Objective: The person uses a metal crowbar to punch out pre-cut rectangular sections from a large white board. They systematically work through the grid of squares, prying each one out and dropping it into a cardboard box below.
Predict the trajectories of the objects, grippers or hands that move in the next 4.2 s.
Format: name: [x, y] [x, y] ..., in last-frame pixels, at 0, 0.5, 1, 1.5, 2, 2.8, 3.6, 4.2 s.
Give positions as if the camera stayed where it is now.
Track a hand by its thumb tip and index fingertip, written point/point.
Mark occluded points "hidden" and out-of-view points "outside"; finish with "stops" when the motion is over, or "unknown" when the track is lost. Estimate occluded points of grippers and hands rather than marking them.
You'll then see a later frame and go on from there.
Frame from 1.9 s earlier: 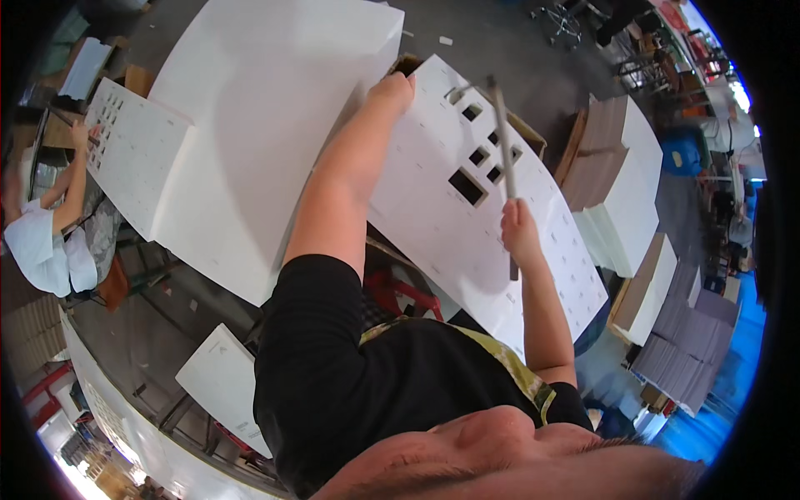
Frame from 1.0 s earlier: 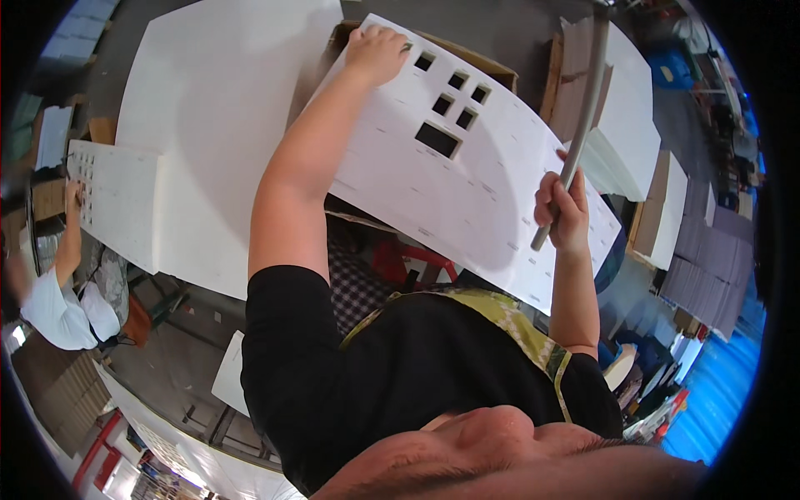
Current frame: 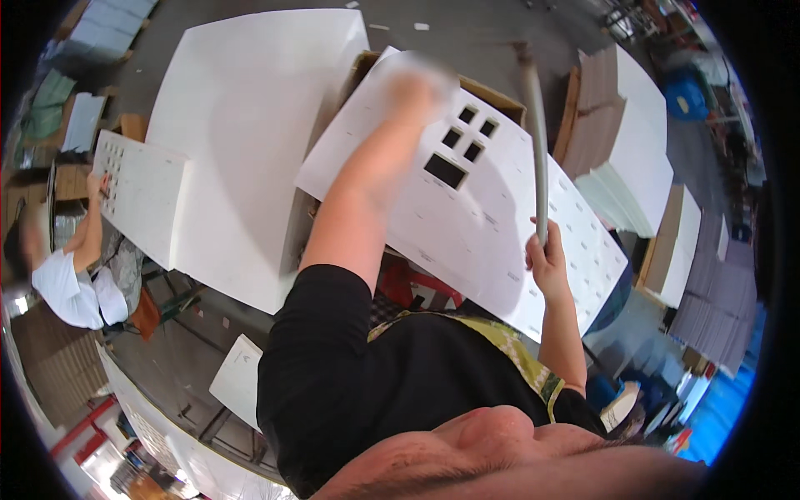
long metal punching tool: [540, 144] [521, 134] [455, 118] [472, 100] [522, 109] [480, 138] [504, 113] [441, 154]
white board with rectangular cut-outs: [462, 197] [465, 195] [472, 194] [473, 192] [471, 193] [471, 195] [462, 207] [453, 219]
left hand: [426, 92]/[420, 83] [435, 91]/[421, 78] [370, 83]/[363, 92] [370, 83]/[364, 91] [371, 83]/[367, 91] [373, 85]/[368, 92] [348, 84]/[338, 93] [327, 127]/[321, 134]
right hand: [530, 237]/[532, 224] [523, 226]/[523, 220] [483, 187]/[483, 195] [492, 180]/[496, 185] [503, 185]/[503, 188] [490, 187]/[495, 193] [511, 209]/[504, 218] [484, 224]/[488, 228]

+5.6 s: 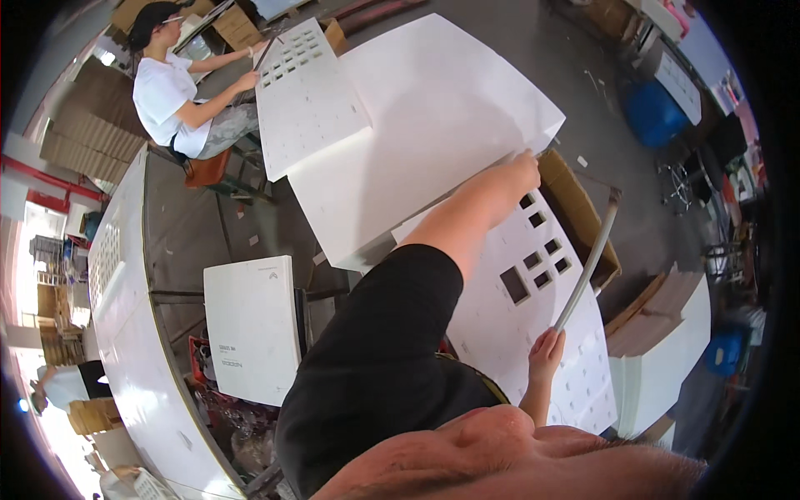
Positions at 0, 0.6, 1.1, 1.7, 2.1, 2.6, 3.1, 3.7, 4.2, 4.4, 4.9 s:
long metal punching tool: [589, 267] [566, 290] [531, 293] [572, 307] [579, 326] [524, 296] [537, 289] [608, 290] [571, 181] [557, 182] [569, 184]
left hand: [525, 181]/[528, 178] [522, 178]/[535, 178] [456, 230]/[460, 204] [458, 232]/[460, 205] [458, 232]/[459, 205] [459, 231]/[461, 203] [458, 234]/[460, 206] [447, 224]/[442, 183] [413, 243]/[419, 245] stops
right hand: [554, 330]/[546, 336] [539, 356]/[534, 361] [522, 363]/[521, 369] [530, 368]/[527, 370] [529, 373]/[527, 375] [513, 359]/[516, 365] [520, 360]/[521, 365] [561, 353]/[559, 359] [568, 230]/[572, 236] [560, 228]/[567, 232] [565, 233]/[569, 234]

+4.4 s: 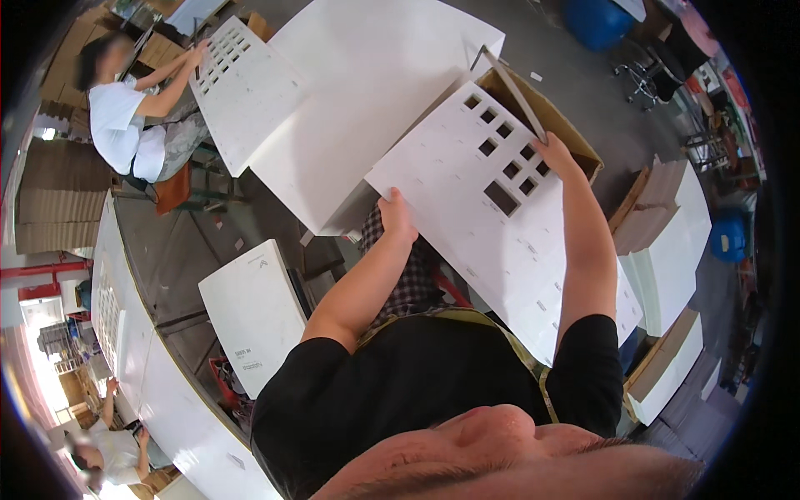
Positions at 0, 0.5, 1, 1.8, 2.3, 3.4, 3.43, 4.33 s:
long metal punching tool: [519, 95] [531, 94] [528, 97] [544, 98] [528, 179] [556, 188] [574, 187] [573, 166]
left hand: [393, 188]/[394, 189] [396, 188]/[398, 190] [395, 186]/[393, 188] [419, 131]/[407, 145] [426, 133]/[409, 144] [427, 135]/[411, 146] stops
right hand: [534, 139]/[542, 142] [540, 141]/[545, 143] [538, 145]/[544, 146] [550, 163]/[559, 166] [536, 250]/[536, 256] [540, 264]/[540, 269] [540, 265]/[540, 270] [537, 252]/[539, 255]

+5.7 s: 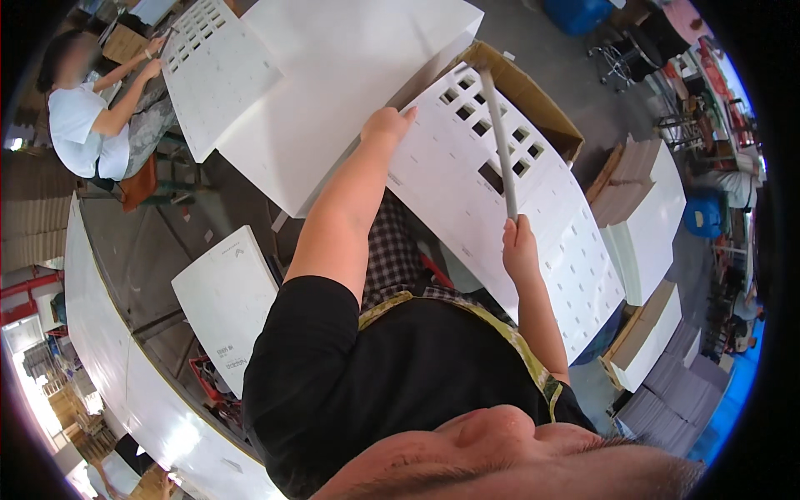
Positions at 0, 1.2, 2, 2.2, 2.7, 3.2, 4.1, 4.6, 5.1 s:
long metal punching tool: [502, 147] [489, 180] [501, 205] [563, 223] [497, 208] [474, 170] [534, 159] [488, 190] [573, 174]
left hand: [413, 109]/[394, 121] [412, 107]/[393, 117] [414, 107]/[394, 119] [412, 107]/[392, 119] [415, 108]/[395, 120] [407, 103]/[396, 119] [404, 103]/[396, 121] [407, 102]/[397, 121] [414, 95]/[400, 103]
right hand: [506, 220]/[508, 229] [503, 253]/[507, 254] [516, 279]/[519, 280] [523, 284]/[525, 285] [514, 277]/[517, 279] [497, 246]/[502, 246] [506, 238]/[505, 244] [501, 240]/[504, 244] [540, 252]/[533, 260]

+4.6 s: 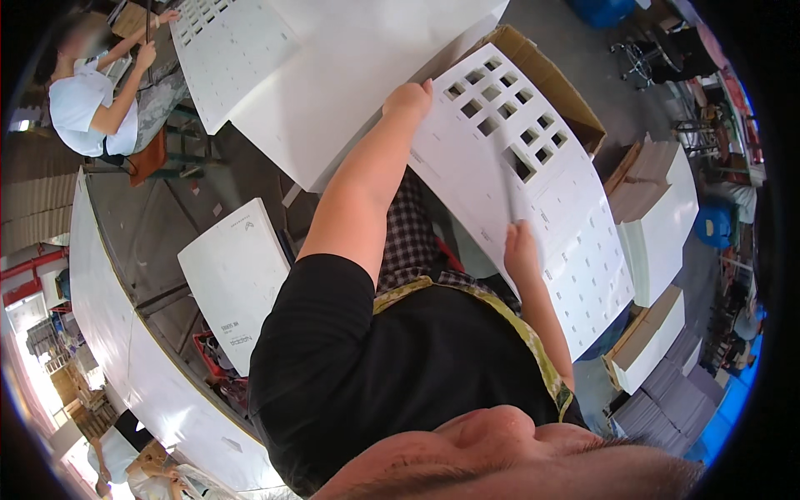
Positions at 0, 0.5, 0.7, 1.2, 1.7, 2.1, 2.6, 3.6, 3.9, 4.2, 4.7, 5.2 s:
long metal punching tool: [508, 175] [595, 167] [585, 176] [579, 177] [568, 56] [542, 55] [571, 41] [569, 43] [564, 44] [570, 51] [557, 61] [553, 58]
left hand: [428, 81]/[417, 99] [435, 74]/[420, 82] [444, 72]/[428, 78] [442, 79]/[425, 81] [444, 92]/[431, 87] [449, 98]/[438, 91] [451, 92]/[447, 91] [455, 101]/[445, 92] [459, 89]/[452, 91] [458, 81]/[451, 80] [443, 82]/[432, 85] [416, 88]/[404, 89]
right hand: [518, 227]/[521, 231] [557, 243]/[549, 250] [552, 248]/[544, 255] [548, 247]/[542, 253] [570, 106]/[575, 115] [554, 99]/[553, 104] [568, 99]/[571, 105] [571, 103]/[571, 105] [566, 103]/[568, 104] [565, 106]/[568, 109] [555, 107]/[558, 107] [552, 105]/[558, 106]

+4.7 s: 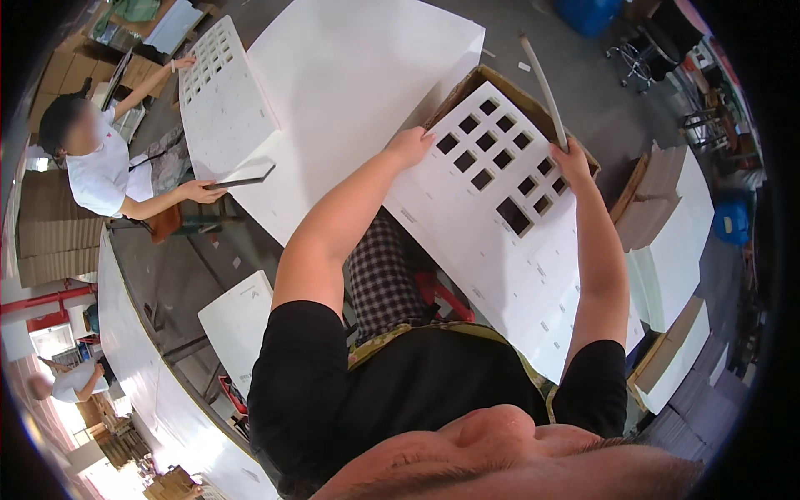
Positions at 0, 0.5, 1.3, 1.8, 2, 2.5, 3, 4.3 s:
long metal punching tool: [549, 92] [544, 90] [519, 232] [569, 272] [508, 260] [577, 292] [499, 261] [509, 259]
left hand: [433, 137]/[424, 140] [407, 148]/[396, 149] [413, 152]/[400, 160] stops
right hand: [551, 145]/[555, 143] [548, 143]/[555, 141] [536, 313]/[539, 314] [526, 340]/[528, 341] [514, 338]/[519, 341] [525, 343]/[524, 348] [516, 338]/[520, 342] [519, 333]/[522, 339]

